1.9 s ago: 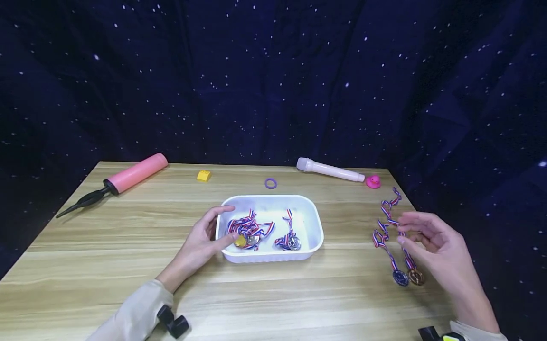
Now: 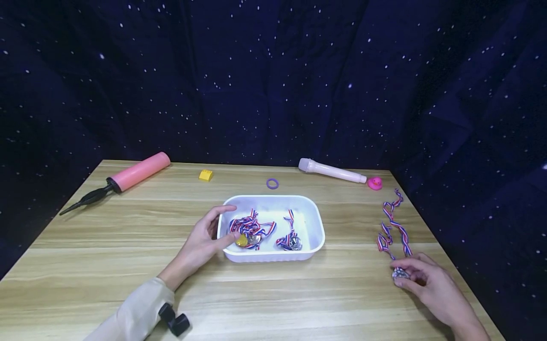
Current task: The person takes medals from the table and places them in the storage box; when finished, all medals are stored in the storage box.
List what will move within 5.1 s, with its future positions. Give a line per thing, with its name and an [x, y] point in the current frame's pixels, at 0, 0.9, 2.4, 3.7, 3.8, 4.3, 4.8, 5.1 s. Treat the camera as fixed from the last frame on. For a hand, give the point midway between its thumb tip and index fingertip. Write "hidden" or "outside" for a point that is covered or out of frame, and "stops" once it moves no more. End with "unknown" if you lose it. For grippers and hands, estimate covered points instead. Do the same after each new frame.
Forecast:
silver medal with striped ribbon: [400, 274] [398, 249] [330, 172] [293, 229] [293, 232] [294, 241] stops
right hand: [384, 270] [389, 244] [328, 167] [290, 224] [290, 227] [290, 232] [290, 229] [296, 214]

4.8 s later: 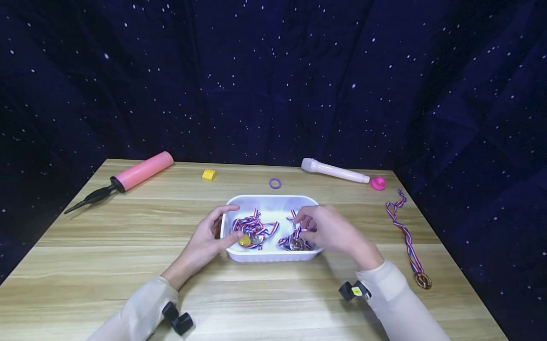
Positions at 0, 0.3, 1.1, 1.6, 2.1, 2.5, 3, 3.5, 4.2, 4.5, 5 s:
bronze medal with striped ribbon: [423, 280] [423, 280] [423, 280] [423, 280] [423, 280] [424, 279] [423, 277] [420, 272] [408, 257] [402, 241] [393, 208]
right hand: [293, 229] [299, 214] [374, 200] [408, 230] [409, 260] [405, 272] [409, 277] [403, 271] [395, 256] [391, 239] [382, 206]

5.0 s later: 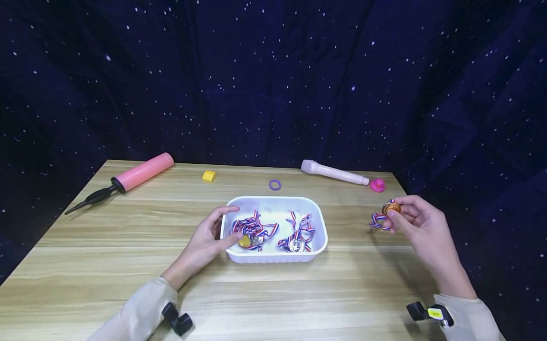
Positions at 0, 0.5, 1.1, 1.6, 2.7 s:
bronze medal with striped ribbon: [391, 209] [385, 175] [380, 117] [350, 129] [319, 190]
right hand: [381, 208] [375, 173] [369, 117] [341, 129] [309, 193]

